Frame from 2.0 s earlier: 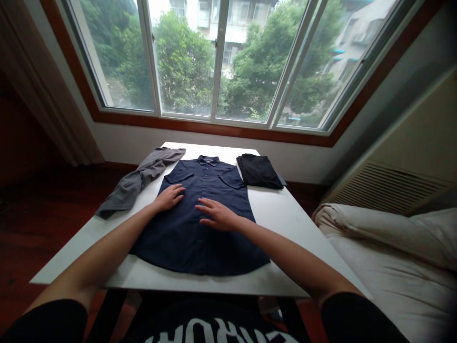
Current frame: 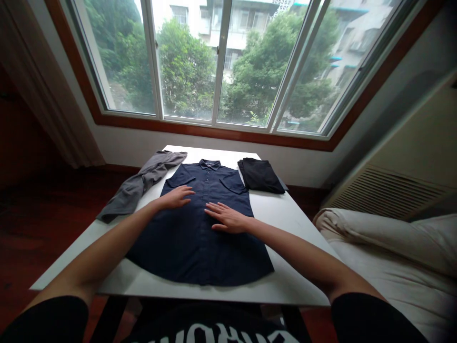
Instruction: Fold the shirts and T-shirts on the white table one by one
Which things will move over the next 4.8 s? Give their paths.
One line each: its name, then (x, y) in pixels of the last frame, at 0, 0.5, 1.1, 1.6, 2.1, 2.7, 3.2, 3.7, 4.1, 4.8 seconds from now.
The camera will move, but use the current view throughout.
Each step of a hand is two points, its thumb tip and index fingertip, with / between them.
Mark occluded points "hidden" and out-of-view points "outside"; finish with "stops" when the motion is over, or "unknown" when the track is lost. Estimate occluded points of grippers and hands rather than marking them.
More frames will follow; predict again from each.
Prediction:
navy button-up shirt: (203, 213) (203, 213) (203, 213) (203, 213) (203, 213) (203, 213) (205, 205) (202, 206) (199, 205) (195, 207)
left hand: (191, 201)/(195, 195) (215, 206)/(220, 199) (215, 206)/(220, 198) (216, 207)/(220, 198) (235, 225)/(236, 225) (271, 266)/(274, 267) (256, 249)/(254, 251) (242, 247)/(238, 247) (232, 250)/(231, 251) (208, 257)/(209, 249)
right hand: (212, 229)/(204, 212) (220, 255)/(208, 229) (236, 239)/(227, 221) (250, 282)/(234, 252) (269, 212)/(264, 216) (241, 181)/(240, 178) (236, 174)/(239, 169) (232, 171)/(235, 168) (221, 164)/(222, 163) (213, 162)/(211, 161)

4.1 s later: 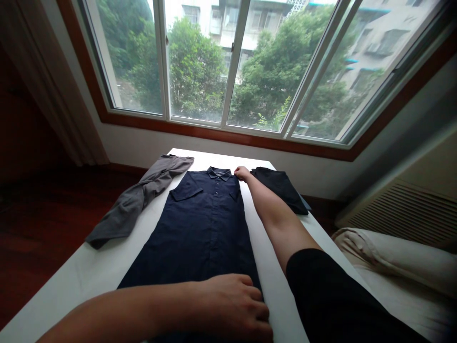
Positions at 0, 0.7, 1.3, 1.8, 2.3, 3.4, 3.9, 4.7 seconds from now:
navy button-up shirt: (207, 231) (203, 232) (200, 236) (201, 239) (205, 228) (206, 228) (210, 231) (211, 230)
left hand: (262, 334)/(259, 333) (223, 336)/(225, 318) outside/(267, 312) (182, 203)/(184, 205) (179, 185)/(176, 187) (195, 178)/(193, 179) (210, 177)/(208, 177) (209, 188)/(213, 185)
right hand: (233, 176)/(234, 175) (223, 173)/(221, 172) (217, 184)/(219, 180) (201, 205)/(199, 195) (126, 300)/(122, 287) (180, 290)/(166, 294) (187, 313)/(172, 315) (200, 314)/(193, 313)

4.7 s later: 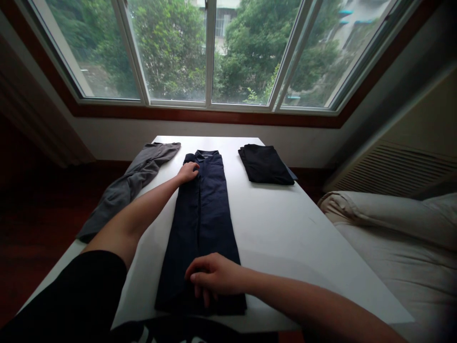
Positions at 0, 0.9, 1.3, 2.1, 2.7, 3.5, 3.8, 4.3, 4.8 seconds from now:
left hand: (197, 172)/(200, 169) (202, 185)/(201, 176) (199, 175)/(198, 168) (198, 158)/(197, 157) (200, 161)/(200, 159) (201, 166)/(199, 166) (202, 164)/(200, 166) (201, 170)/(205, 171) (201, 178)/(204, 178)
right hand: (190, 282)/(185, 282) (188, 271)/(179, 253) (187, 301)/(174, 266) (190, 289)/(179, 272) (195, 279)/(187, 262) (184, 287)/(190, 282) (185, 290)/(187, 289) (191, 293)/(190, 287) (188, 298)/(189, 291)

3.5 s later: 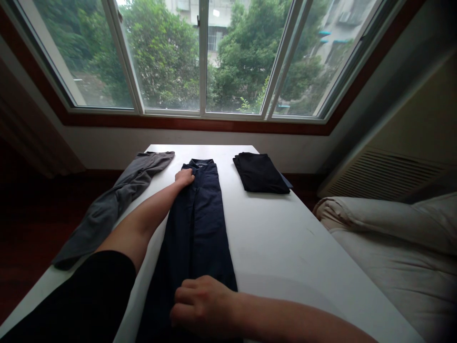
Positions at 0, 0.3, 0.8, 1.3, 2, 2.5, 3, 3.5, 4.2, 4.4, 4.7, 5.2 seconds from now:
left hand: (194, 176)/(192, 176) (195, 174)/(194, 176) (194, 180)/(198, 181) (194, 190)/(197, 189) (193, 185)/(196, 189) (199, 186)/(198, 190) (199, 183)/(200, 183) (200, 183)/(200, 180) (202, 177)/(198, 171) (202, 176)/(200, 170) (191, 197)/(193, 187) (176, 313)/(193, 281)
right hand: (171, 326)/(179, 317) (172, 329)/(175, 326) (180, 331)/(179, 324) (176, 339)/(178, 328) (181, 334)/(179, 327) (180, 330)/(177, 325) (182, 336)/(175, 329) (184, 336)/(176, 333) (181, 329)/(169, 290) (184, 332)/(172, 296) (226, 283)/(214, 281) (241, 333)/(214, 315)

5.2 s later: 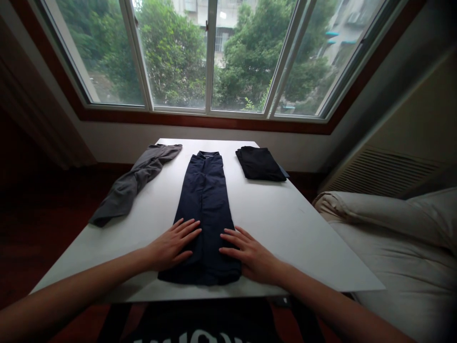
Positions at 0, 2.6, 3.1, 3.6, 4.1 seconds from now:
navy button-up shirt: (204, 208) (209, 216) (210, 210) (210, 209) (213, 203)
left hand: (190, 252)/(203, 231) (193, 183)/(193, 177) (192, 176)/(193, 172) (194, 176)/(191, 167) (205, 183)/(203, 176)
right hand: (239, 265)/(219, 252) (226, 185)/(225, 178) (230, 182)/(228, 175) (228, 179)/(224, 178) (211, 186)/(213, 178)

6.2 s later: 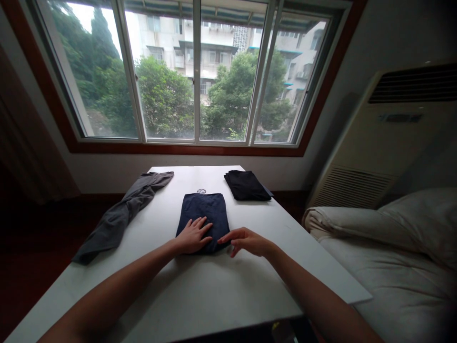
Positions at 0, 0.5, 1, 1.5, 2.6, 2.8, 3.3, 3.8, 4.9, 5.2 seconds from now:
navy button-up shirt: (204, 219) (204, 219) (204, 219) (204, 219) (210, 219) (210, 219) (209, 216) stops
left hand: (212, 239)/(213, 225) (213, 238)/(214, 225) (194, 216)/(197, 214) (183, 221)/(181, 227) (194, 236)/(184, 244) (203, 242)/(197, 238) (207, 240)/(209, 238) (206, 238)/(210, 236) (188, 217)/(191, 217) (191, 218)/(190, 221)
right hand: (232, 245)/(222, 244) (234, 242)/(228, 244) (218, 259)/(209, 249) (215, 248)/(208, 236) (219, 248)/(215, 230) (220, 248)/(215, 230) (220, 246)/(216, 230) (224, 239)/(215, 231) (239, 221)/(232, 217) (241, 221)/(234, 218)

